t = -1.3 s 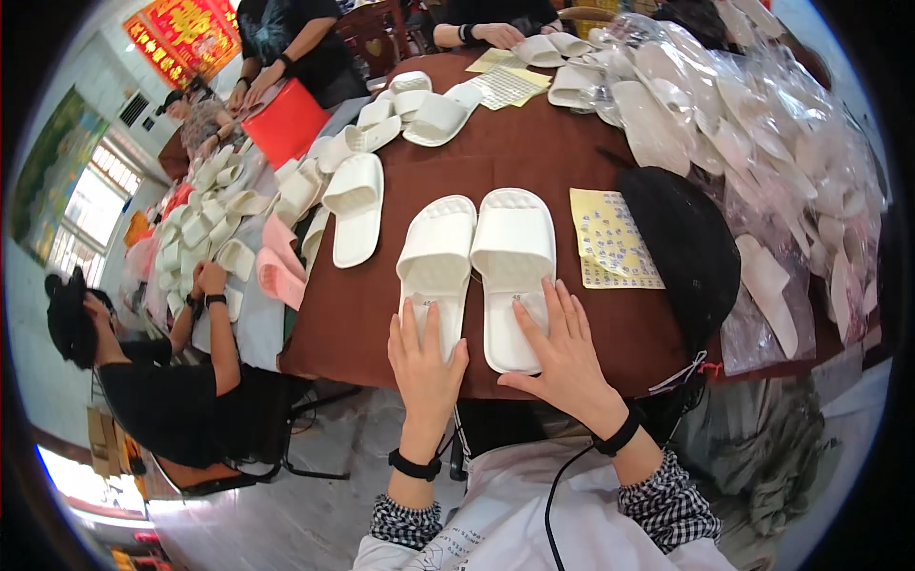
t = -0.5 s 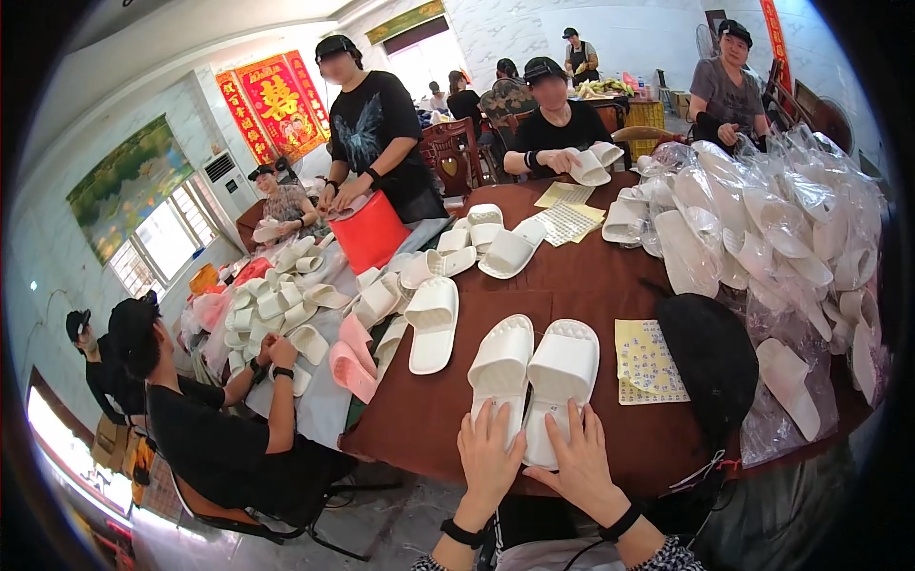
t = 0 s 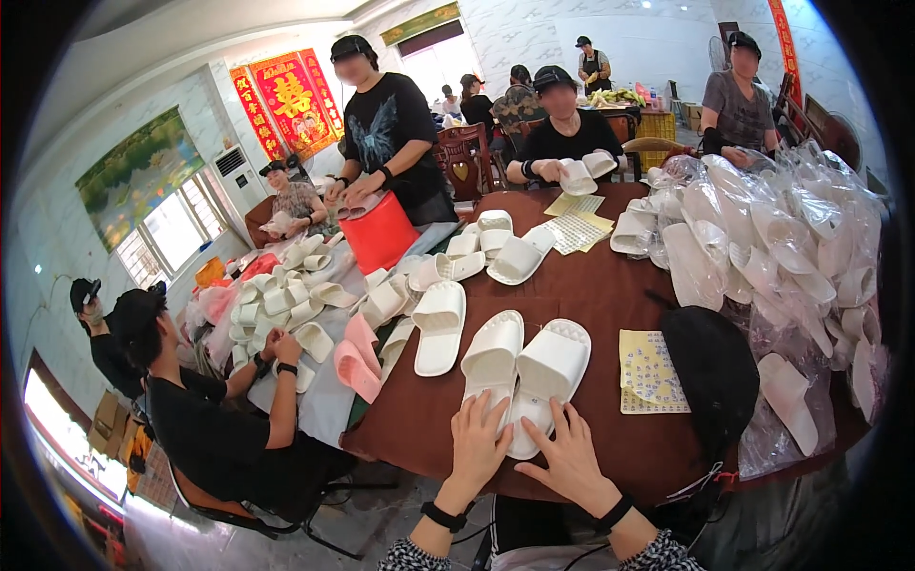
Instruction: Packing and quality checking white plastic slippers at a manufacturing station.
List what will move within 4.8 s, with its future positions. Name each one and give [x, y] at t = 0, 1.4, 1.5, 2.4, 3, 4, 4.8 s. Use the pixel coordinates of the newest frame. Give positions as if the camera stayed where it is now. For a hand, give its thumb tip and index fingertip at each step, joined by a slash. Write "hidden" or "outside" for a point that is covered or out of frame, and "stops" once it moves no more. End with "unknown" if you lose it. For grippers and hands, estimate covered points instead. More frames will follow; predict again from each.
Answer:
white slipper: [490, 367] [488, 368] [489, 368] [404, 329] [391, 332] stops
white slipper: [548, 380] [550, 375] [551, 376] [460, 329] [444, 323] stops
white slipper: hidden hidden hidden hidden hidden [713, 242] [563, 201]
white slipper: hidden hidden hidden hidden hidden [686, 270] [527, 177]
clear plastic bag: hidden hidden hidden hidden hidden [698, 259] [579, 204]
left hand: [511, 427]/[507, 400] [539, 457]/[549, 418] [543, 455]/[548, 414] [440, 380]/[449, 351] [549, 451]/[550, 425] [554, 443]/[555, 427] [551, 434]/[553, 415]
right hand: [517, 468]/[527, 422] [545, 455]/[552, 425] [553, 450]/[556, 421] [557, 447]/[559, 418] [557, 445]/[557, 420] [712, 272]/[725, 260] [619, 181]/[598, 167]

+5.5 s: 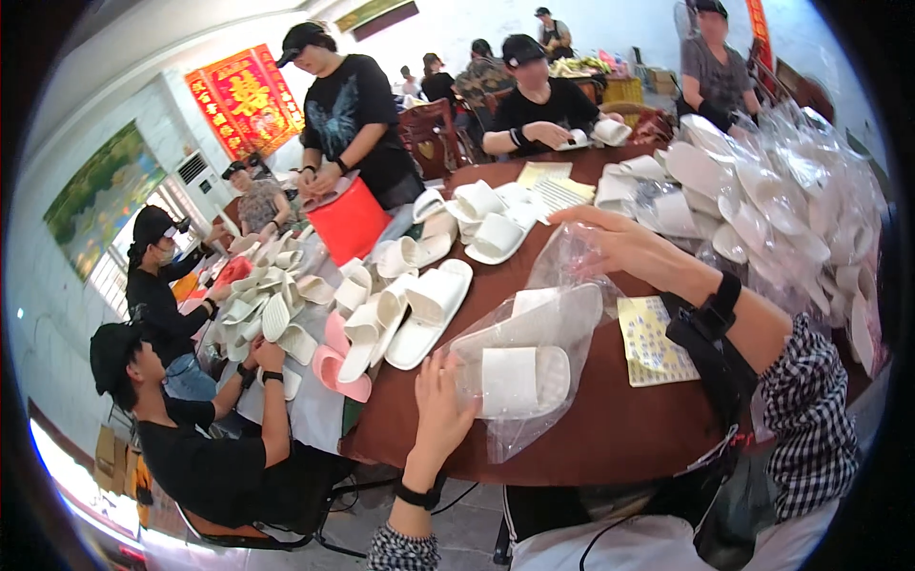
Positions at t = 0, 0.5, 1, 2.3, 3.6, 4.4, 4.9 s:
white slipper: [508, 383] [497, 385] [487, 390] stops
white slipper: [532, 320] [508, 316] stops
clear plastic bag: [535, 335] [592, 201] [602, 237] [749, 359] [760, 369] [761, 373] [783, 342]
left hand: [466, 397]/[445, 356] [474, 409]/[446, 377] [470, 408]/[466, 387] [694, 442]/[711, 408] [696, 447]/[699, 401] [676, 466]/[688, 411] [720, 431]/[709, 371]
right hand: [577, 229]/[553, 226] [636, 142]/[622, 125] [794, 250]/[800, 214] [827, 406]/[829, 390] [819, 401]/[816, 410] [820, 331]/[816, 342] [847, 283]/[834, 282]

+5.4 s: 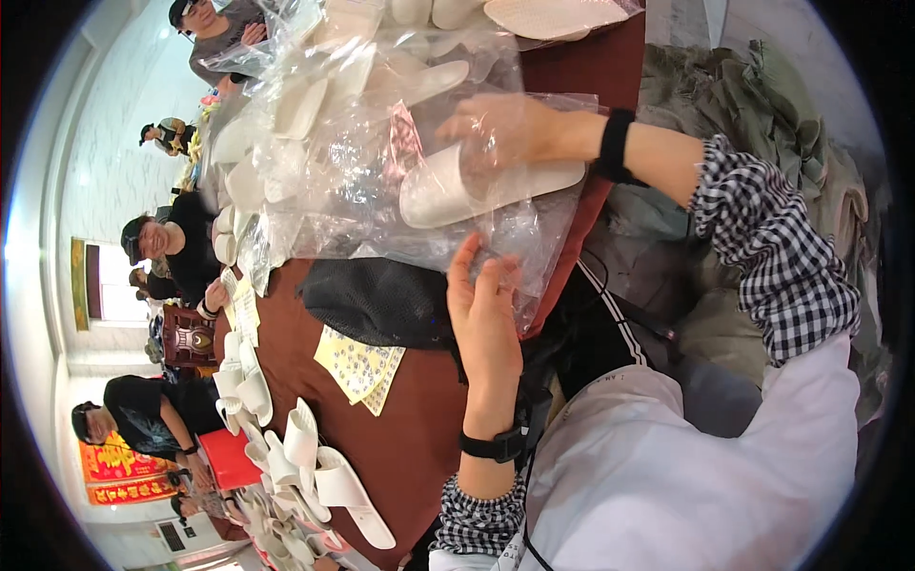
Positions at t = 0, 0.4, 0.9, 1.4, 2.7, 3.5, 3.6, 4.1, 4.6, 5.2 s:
white slipper: [350, 494] [350, 494] [350, 494] [350, 494] [372, 461] [351, 431] [351, 427] [354, 426] [361, 440] [351, 433]
white slipper: [302, 443] [302, 443] [302, 443] [302, 443] [302, 443] [332, 464] [331, 463] [340, 479] [350, 491] [350, 491]
clear plastic bag: [400, 157] [427, 186] [385, 162] [430, 194] [445, 230] stops
off-white slipper: [483, 183] [567, 63] [443, 207] [486, 157] [452, 198] stops
left hand: [497, 261]/[480, 234] [516, 271]/[485, 250] [533, 265]/[489, 235] [551, 246]/[496, 216] [383, 508]/[368, 494] [388, 477]/[352, 469] [395, 474]/[361, 466] [422, 476]/[383, 465] outside/[417, 556] [408, 440]/[374, 438]
right hand: [473, 153]/[444, 133] [591, 36]/[578, 22] [489, 152]/[438, 140] [498, 117]/[478, 114] [392, 469]/[364, 457] [381, 451]/[357, 433] [394, 465]/[370, 443] [406, 450]/[375, 436] [403, 449]/[373, 447] [405, 448]/[385, 449]

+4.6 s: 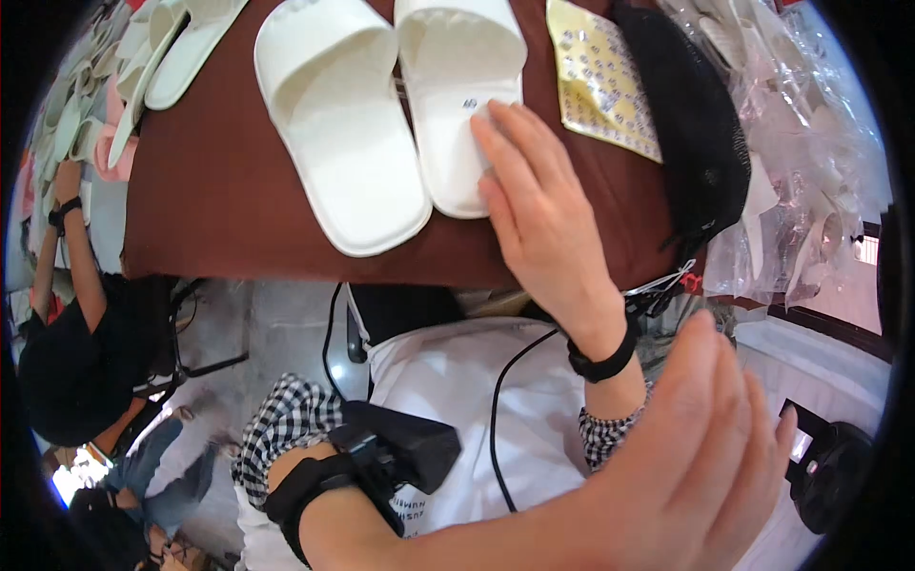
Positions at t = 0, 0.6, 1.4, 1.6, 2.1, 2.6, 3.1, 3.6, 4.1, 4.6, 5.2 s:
white slipper: [460, 89] [461, 62] stops
white slipper: [340, 121] [340, 121] [340, 121] [340, 121] [340, 121] [340, 121] [340, 121] [340, 121] [340, 121] [340, 121] [330, 89]
small size sticker: hidden hidden hidden hidden hidden hidden hidden hidden hidden [569, 81] [494, 110]
left hand: [655, 516]/[731, 452] [498, 177]/[479, 114] [574, 171]/[598, 103] [560, 171]/[568, 111] [559, 169]/[563, 118] [589, 161]/[596, 109] [588, 162]/[591, 106] [583, 165]/[583, 114] [583, 155]/[589, 117] [577, 156]/[587, 147] [349, 148]/[341, 139]
right hand: [494, 178]/[482, 122] [520, 188]/[505, 152] [603, 83]/[597, 83] [599, 85]/[597, 87] [590, 83]/[594, 81] [584, 86]/[588, 81] [580, 91]/[583, 86] [578, 95]/[582, 86] [576, 96]/[583, 87] [574, 89]/[578, 77] [502, 117]/[507, 105]

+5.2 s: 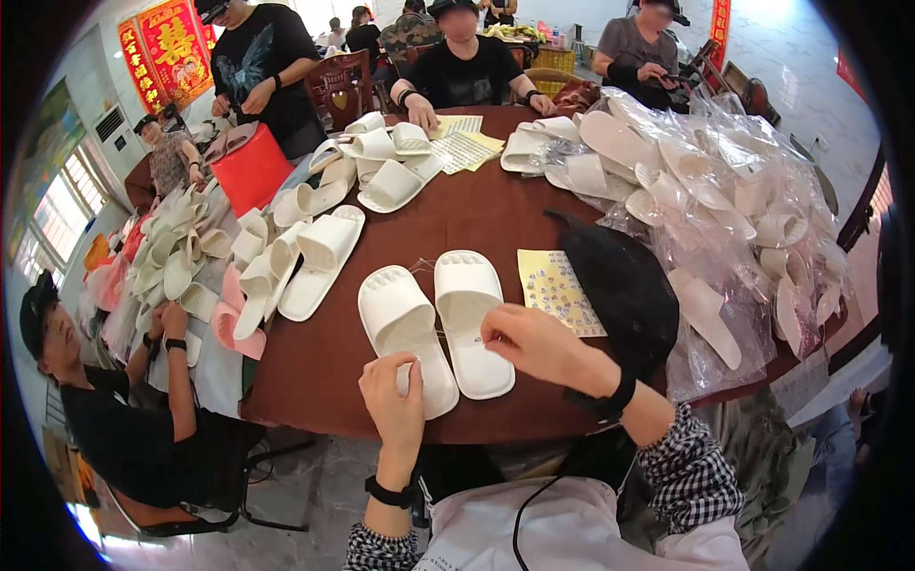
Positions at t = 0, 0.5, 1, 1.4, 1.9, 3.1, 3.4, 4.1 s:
white slipper: [472, 317] [472, 317] [472, 317] [475, 316] [477, 315] [446, 328] [416, 321] [344, 290]
white slipper: [405, 335] [404, 330] [404, 330] [403, 330] [404, 331] [376, 322] [356, 308] [298, 291]
small size sticker: [486, 340] [429, 350] [472, 325] [496, 332] [523, 335] [510, 369] [509, 372] [509, 380]
left hand: [415, 366]/[411, 361] [427, 358]/[423, 352] [461, 360]/[452, 348] [483, 372]/[478, 340] [484, 374]/[478, 340] [442, 386]/[422, 357] [415, 374]/[391, 348] [345, 341]/[321, 319]
right hand: [491, 342]/[492, 336] [440, 350]/[439, 344] [473, 324]/[475, 322] [500, 330]/[503, 331] [527, 333]/[530, 331] [515, 365]/[516, 362] [513, 370]/[516, 366] [513, 377]/[519, 373]

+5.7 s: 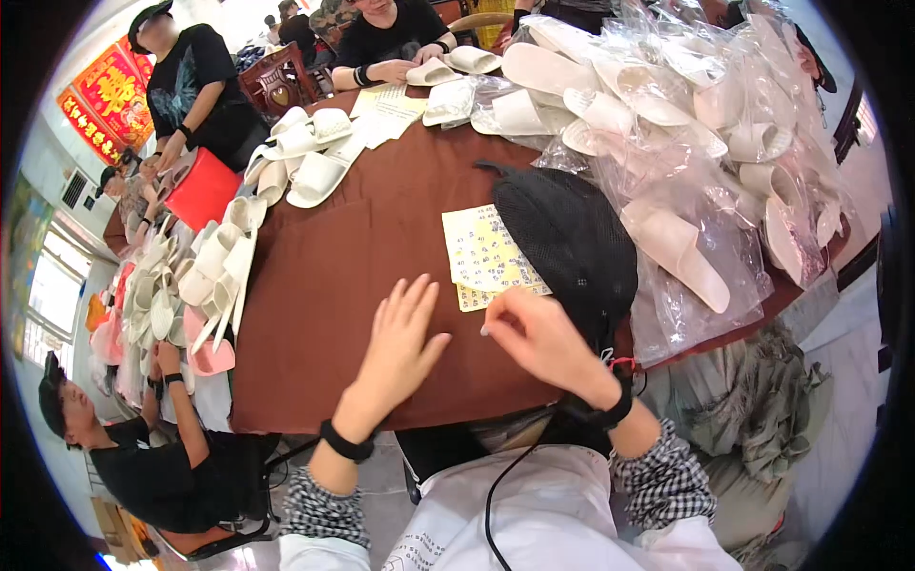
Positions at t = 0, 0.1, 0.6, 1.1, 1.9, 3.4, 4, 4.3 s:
bagged pair of white slippers: [615, 136] [615, 136] [615, 136] [615, 136] [615, 136] [306, 322] [311, 338] [322, 332]
small size sticker: [485, 330] [496, 292] [461, 234] [460, 232] hidden hidden hidden hidden
left hand: [432, 337]/[422, 288] [466, 335]/[457, 282] [486, 335]/[469, 295] [489, 339]/[469, 300] [480, 331]/[463, 299] [283, 368]/[295, 340] [342, 403]/[311, 378] [358, 411]/[331, 384]
right hand: [489, 326]/[493, 321] [497, 288]/[501, 282] [464, 228]/[465, 228] [461, 229]/[464, 226] [534, 145]/[533, 144] [310, 464]/[262, 443] [317, 387]/[290, 364] [341, 247]/[348, 221]

